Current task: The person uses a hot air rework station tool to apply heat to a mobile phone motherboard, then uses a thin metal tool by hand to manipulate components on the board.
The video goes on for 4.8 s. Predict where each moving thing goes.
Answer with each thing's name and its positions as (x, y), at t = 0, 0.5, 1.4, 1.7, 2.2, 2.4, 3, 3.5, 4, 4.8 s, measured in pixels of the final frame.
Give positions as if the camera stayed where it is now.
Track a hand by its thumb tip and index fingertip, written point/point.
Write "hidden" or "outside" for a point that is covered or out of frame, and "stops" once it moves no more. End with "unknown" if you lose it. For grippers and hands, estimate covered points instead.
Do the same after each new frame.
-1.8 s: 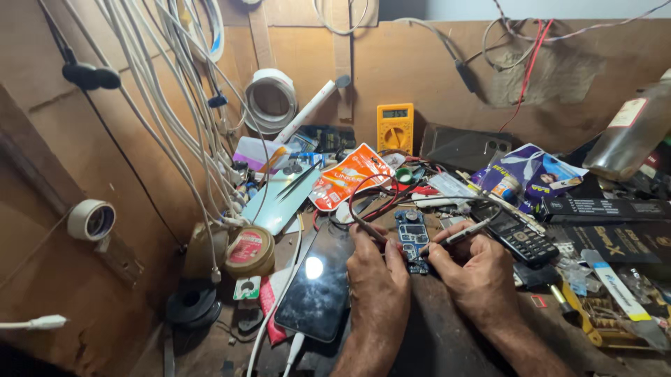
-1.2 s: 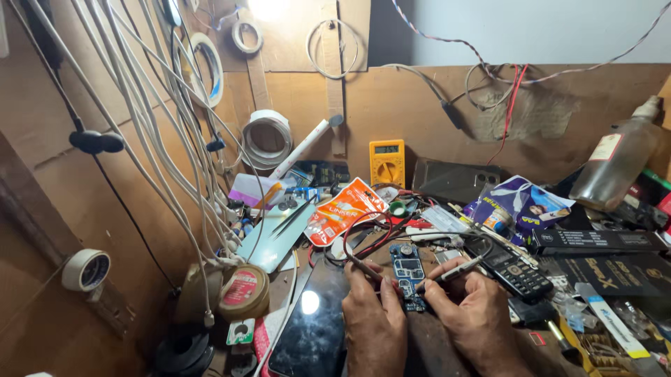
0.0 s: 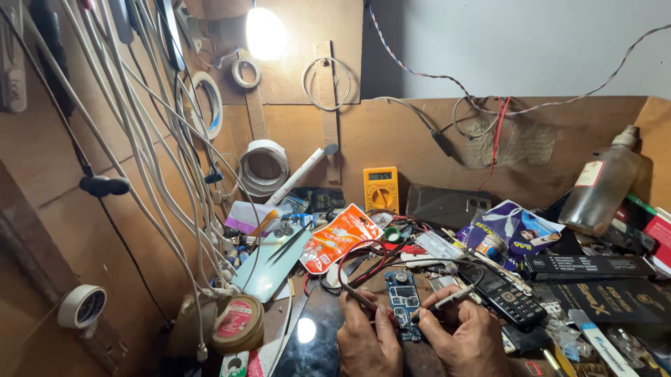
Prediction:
gray multimeter probe: (453, 298) (453, 298) (452, 300) (452, 300) (452, 298) (453, 299) (450, 298) (450, 298) (451, 298) (473, 286)
right hand: (420, 312)/(426, 310) (422, 314)/(425, 310) (421, 314)/(426, 312) (420, 313)/(426, 313) (421, 314)/(425, 310) (422, 314)/(426, 311) (419, 308)/(423, 307) (420, 312)/(422, 308) (421, 313)/(422, 307) (443, 291)/(440, 288)

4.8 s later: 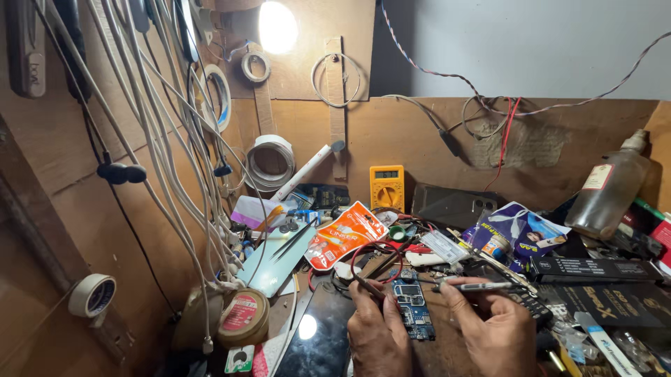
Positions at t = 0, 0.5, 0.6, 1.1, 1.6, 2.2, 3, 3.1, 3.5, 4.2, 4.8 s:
blue phone motherboard: (412, 305) (412, 303) (412, 304) (412, 304) (412, 305) (416, 304) (416, 304) (415, 285) (417, 288) (426, 290) (405, 289)
dark brown multimeter probe: (370, 288) (373, 286) (372, 287) (371, 288) (372, 289) (392, 274) (385, 258) stops
gray multimeter probe: (479, 287) (471, 291) (470, 293) (465, 296) (466, 295) (410, 276) (341, 252) (348, 259) stops
left hand: (387, 296)/(376, 283) (392, 294)/(364, 276) (390, 296)/(370, 281) (391, 298)/(375, 284) (391, 299)/(361, 277) (407, 287)/(396, 272) (401, 278)/(381, 266) (422, 296)/(391, 271) (419, 308)/(400, 295) (418, 288)/(426, 273) (383, 274)/(401, 267)
right hand: (448, 291)/(446, 288) (440, 303)/(443, 303) (439, 306)/(443, 303) (435, 310)/(443, 309) (434, 309)/(442, 309) (430, 304)/(429, 285) (448, 285)/(452, 283) (449, 286)/(452, 283) (450, 287)/(453, 285) (454, 285)/(453, 283) (483, 277)/(486, 273)

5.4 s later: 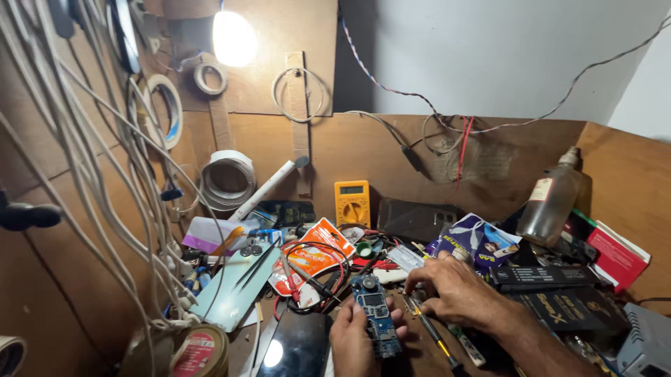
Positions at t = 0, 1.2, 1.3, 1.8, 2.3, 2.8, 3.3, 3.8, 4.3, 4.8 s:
blue phone motherboard: (375, 315) (379, 314) (380, 315) (376, 313) (378, 312) (380, 310) (380, 310) (379, 309) (375, 303) (370, 298)
small silver metal shield cover: (415, 303) hidden hidden (411, 283) (431, 298) (416, 323) (414, 325) (414, 319) (412, 311) (431, 297)
left hand: (355, 302)/(369, 291) (366, 302)/(377, 298) (367, 302)/(378, 296) (378, 303)/(374, 296) (384, 303)/(377, 297) (403, 323)/(378, 300) (404, 323)/(381, 301) (403, 319)/(376, 298) (399, 306)/(384, 291) (349, 292)/(362, 277)
right hand: (426, 311)/(410, 287) (418, 294)/(419, 281) (418, 294)/(420, 282) (413, 277)/(413, 262) (435, 290)/(432, 278) (417, 314)/(413, 306) (414, 323)/(412, 310) (423, 303)/(427, 300) (428, 309)/(409, 290) (428, 301)/(428, 305)

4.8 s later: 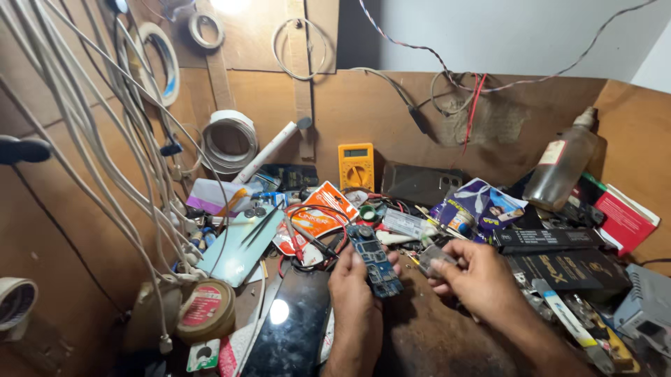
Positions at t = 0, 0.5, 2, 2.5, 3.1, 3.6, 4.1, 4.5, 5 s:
blue phone motherboard: (374, 260) (391, 266) stops
small silver metal shield cover: (435, 260) (407, 249) (390, 254) (391, 254) (393, 254) (392, 253) (392, 255) (393, 253) (409, 253)
left hand: (354, 253)/(366, 239) (370, 255)/(382, 240) (376, 256)/(387, 239) (380, 255)/(389, 238) (376, 257)/(387, 241) (377, 256)/(390, 243) (377, 257)/(388, 241) (376, 255)/(388, 239) (375, 257)/(391, 245)
right hand: (432, 263)/(432, 268) (413, 248)/(405, 242) (401, 250)/(403, 246) (401, 250)/(404, 245) (405, 249)/(407, 244) (404, 251)/(406, 244) (404, 251)/(405, 246) (408, 249)/(407, 244) (424, 250)/(424, 247)

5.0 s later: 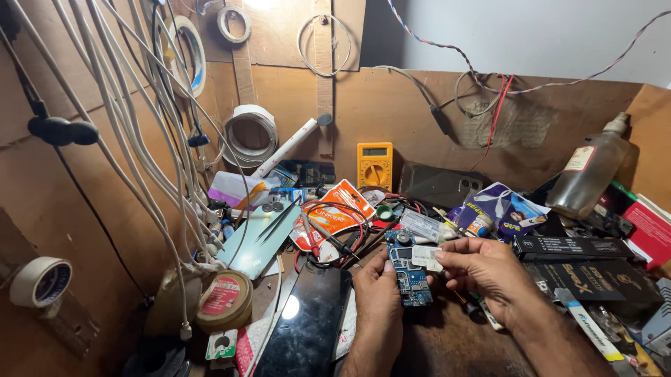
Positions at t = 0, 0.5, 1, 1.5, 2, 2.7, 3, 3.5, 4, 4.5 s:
small silver metal shield cover: (426, 257) (434, 250) (415, 257) (409, 259) stops
right hand: (442, 254)/(441, 251) (448, 247)/(450, 246) (430, 251)/(429, 250) (423, 252)/(423, 250) (420, 254)/(421, 253) (417, 256)/(418, 251) (421, 254)/(423, 251) (418, 257)/(417, 260) (420, 263)/(419, 261) (421, 262)/(419, 261)

